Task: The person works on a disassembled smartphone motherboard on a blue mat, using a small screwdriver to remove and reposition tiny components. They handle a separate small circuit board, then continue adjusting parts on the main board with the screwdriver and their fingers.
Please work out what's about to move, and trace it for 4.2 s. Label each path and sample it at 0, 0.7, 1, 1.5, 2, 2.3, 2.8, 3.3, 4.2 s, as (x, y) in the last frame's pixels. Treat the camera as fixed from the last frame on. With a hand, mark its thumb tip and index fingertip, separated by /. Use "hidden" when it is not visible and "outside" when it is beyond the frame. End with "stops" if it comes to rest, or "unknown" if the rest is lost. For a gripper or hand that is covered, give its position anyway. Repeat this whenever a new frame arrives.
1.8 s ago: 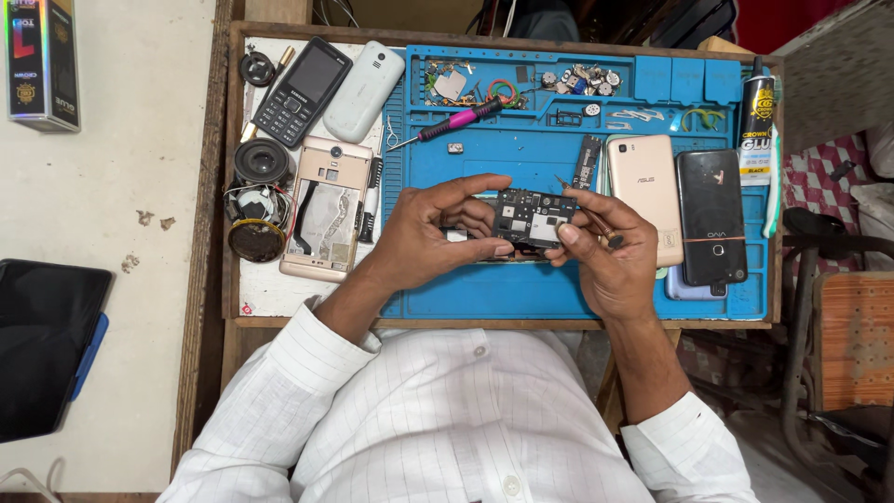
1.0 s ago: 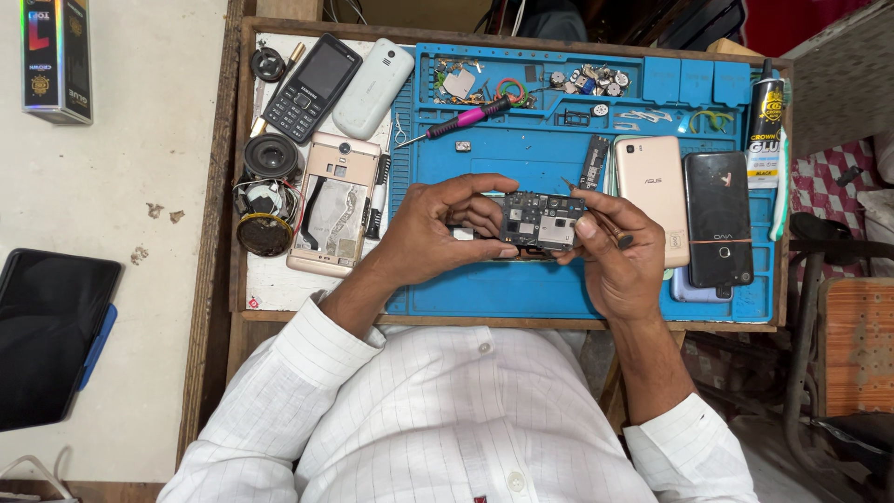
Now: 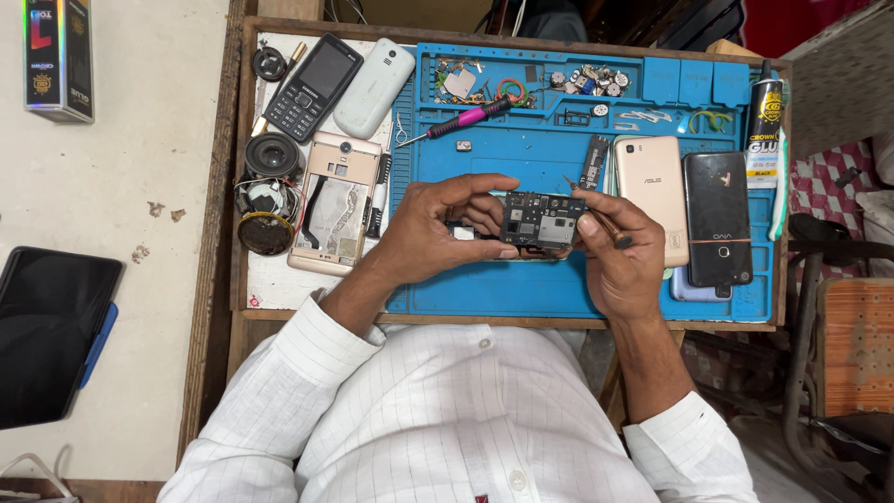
small black circuit board: (542, 222) (541, 225) (542, 228) (544, 233) (536, 235) (534, 236) (530, 233) (528, 238) (542, 228)
copper precision screwdriver: (598, 215) (598, 216) (600, 215) (592, 220) (576, 208) (575, 209) (570, 208) (565, 204) (584, 199)
left hand: (509, 253)/(516, 185) (507, 258)/(513, 192) (507, 261)/(514, 197) (506, 269)/(511, 202) (500, 267)/(510, 208) (500, 277)/(510, 210) (497, 270)/(506, 206) (497, 272)/(506, 212) (491, 283)/(504, 201)
right hand: (585, 220)/(576, 197) (586, 226)/(580, 200) (587, 232)/(582, 198) (548, 275)/(568, 197) (538, 270)/(554, 204) (538, 272)/(552, 204) (532, 272)/(547, 199) (520, 277)/(534, 211) (521, 260)/(553, 203)

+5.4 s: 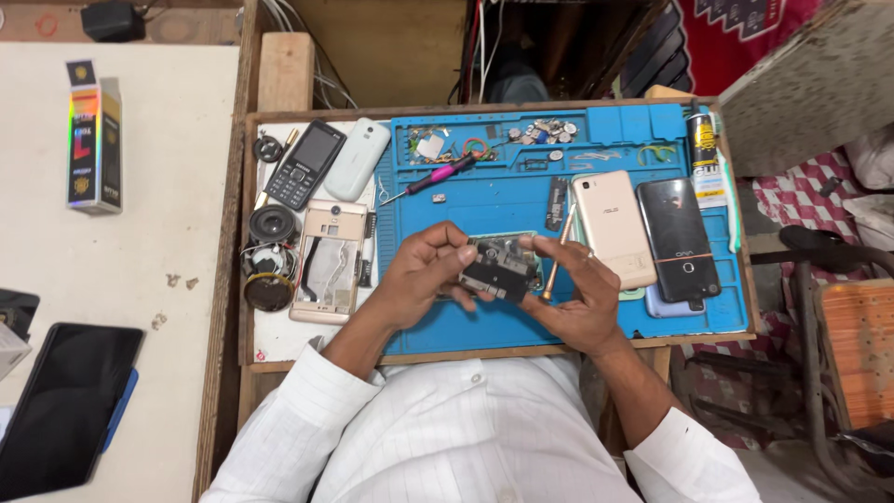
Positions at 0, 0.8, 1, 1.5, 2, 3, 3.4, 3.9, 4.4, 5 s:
small black circuit board: (499, 270) (500, 265) (500, 264) (505, 256) (497, 263) (490, 263) (498, 257) (505, 258) (507, 261) (513, 255)
copper precision screwdriver: (560, 251) (567, 248) (569, 248) (574, 245) (557, 263) (547, 265) (560, 242) (546, 252) (536, 258) (552, 266)
left hand: (468, 251)/(468, 259) (472, 247)/(474, 253) (472, 248)/(474, 253) (472, 247)/(480, 229) (480, 255)/(471, 246) (473, 258)/(462, 244) (479, 270)/(477, 227) (477, 260)/(478, 262) (475, 263)/(473, 275) (470, 256)/(488, 259)
right hand: (512, 293)/(536, 238) (514, 300)/(547, 231) (515, 300)/(549, 231) (519, 288)/(554, 230) (506, 292)/(533, 248) (497, 296)/(524, 249) (513, 289)/(533, 247) (526, 271)/(527, 268) (534, 272)/(525, 281) (544, 259)/(539, 280)

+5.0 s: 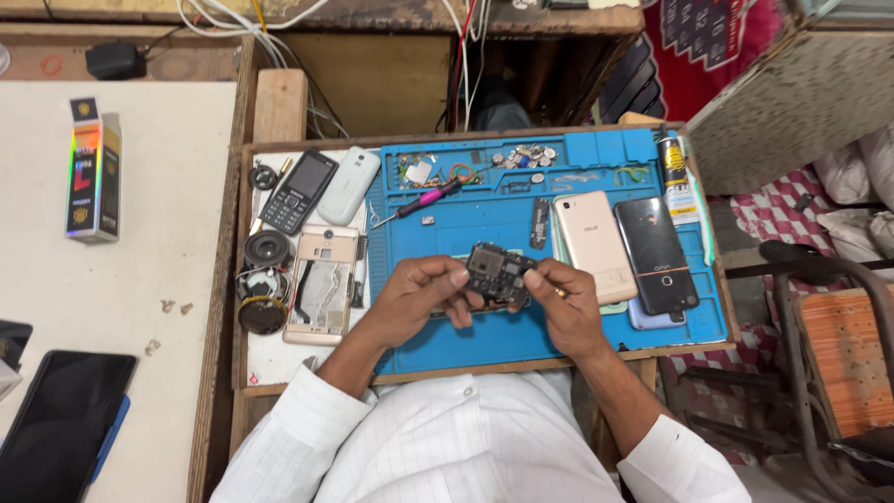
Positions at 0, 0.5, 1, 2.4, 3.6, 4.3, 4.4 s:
copper precision screwdriver: (538, 284) (538, 274) (526, 262) (548, 279) (551, 242) (539, 259) (539, 254)
left hand: (459, 276)/(477, 278) (461, 272)/(481, 280) (469, 278)/(478, 245) (456, 256)/(464, 247) (483, 301)/(477, 247) (480, 287)/(479, 285) (481, 288)/(480, 281)
right hand: (530, 276)/(526, 297) (543, 271)/(529, 292) (543, 271)/(530, 292) (532, 277)/(524, 284) (529, 286)/(539, 243) (531, 280)/(527, 278) (529, 281)/(526, 277)

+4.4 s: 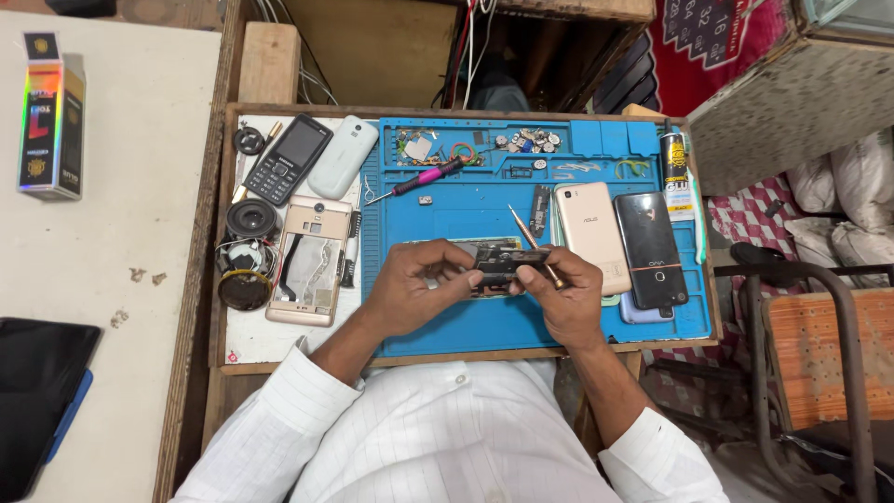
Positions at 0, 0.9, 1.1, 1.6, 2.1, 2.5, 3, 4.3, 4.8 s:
small black circuit board: (510, 264) (501, 250) (511, 256) (460, 259) (442, 268) (435, 271) stops
copper precision screwdriver: (535, 246) (562, 240) (557, 238) (473, 215) (457, 227) (461, 227) (461, 233) (454, 275) (452, 277)
left hand: (474, 278)/(474, 270) (481, 277)/(467, 276) (482, 297)/(475, 286) (386, 222)/(374, 196) (394, 292)/(401, 233) (413, 310)/(428, 232) (414, 310)/(420, 241) (409, 294)/(408, 247) (414, 296)/(411, 250)
right hand: (523, 273)/(520, 269) (496, 293)/(544, 228) (489, 290)/(538, 223) (477, 302)/(455, 224) (457, 319)/(439, 233) (452, 312)/(442, 233) (444, 310)/(442, 234) (438, 314)/(433, 276) (438, 320)/(431, 280)

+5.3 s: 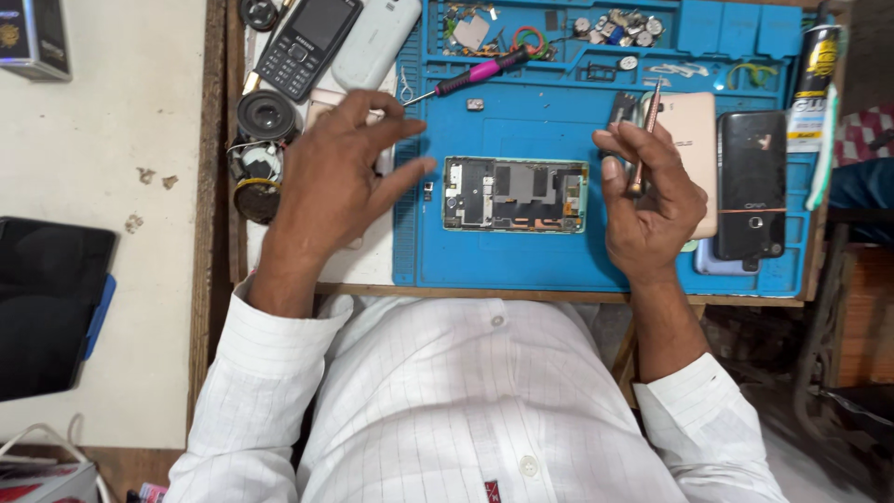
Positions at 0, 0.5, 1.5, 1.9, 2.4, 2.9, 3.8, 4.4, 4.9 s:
copper precision screwdriver: (647, 137) (560, 177) (636, 146) (659, 172) (632, 168) (611, 172) (593, 182) (590, 189) (621, 217)
left hand: (431, 172)/(419, 134) (411, 170)/(412, 146) (440, 156)/(443, 137) (467, 210)/(461, 174) (466, 211)/(459, 177) unknown
right hand: (609, 160)/(628, 126) (545, 196)/(535, 180) (628, 170)/(626, 128) (654, 170)/(631, 140) (626, 159)/(632, 133) (587, 165)/(592, 144) (602, 175)/(594, 156) (604, 183)/(598, 159) (635, 213)/(696, 163)

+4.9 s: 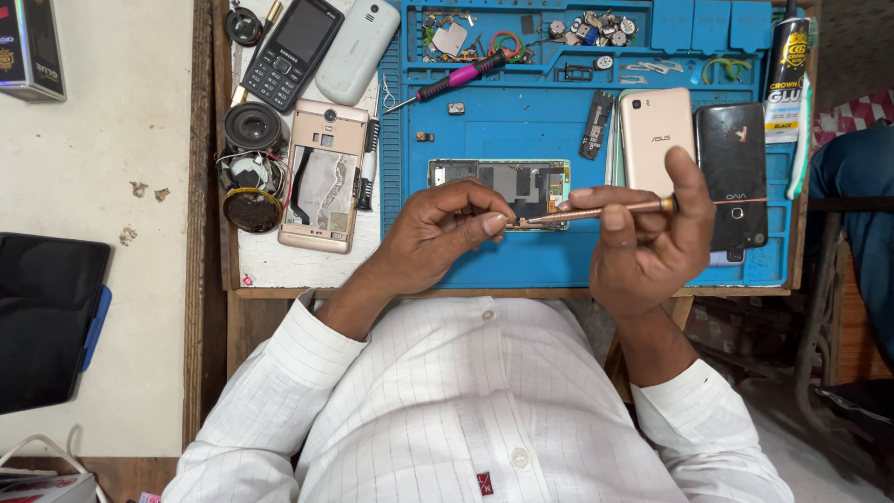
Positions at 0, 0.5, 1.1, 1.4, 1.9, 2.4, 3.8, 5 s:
copper precision screwdriver: (601, 211) (586, 224) (577, 236) (576, 218) (605, 180) (586, 189) (549, 209) (496, 144)
left hand: (495, 224)/(510, 221) (501, 231)/(511, 227) (497, 228)/(507, 224) (493, 221)/(502, 212) (430, 161)/(431, 146) (504, 226)/(491, 197) (499, 216)/(490, 202) (450, 209)/(440, 185)
right hand: (614, 207)/(670, 156) (595, 224)/(649, 177) (575, 238)/(638, 196) (558, 224)/(656, 181) (583, 188)/(679, 144) (569, 196)/(646, 148) (542, 212)/(614, 170) (488, 154)/(517, 90)

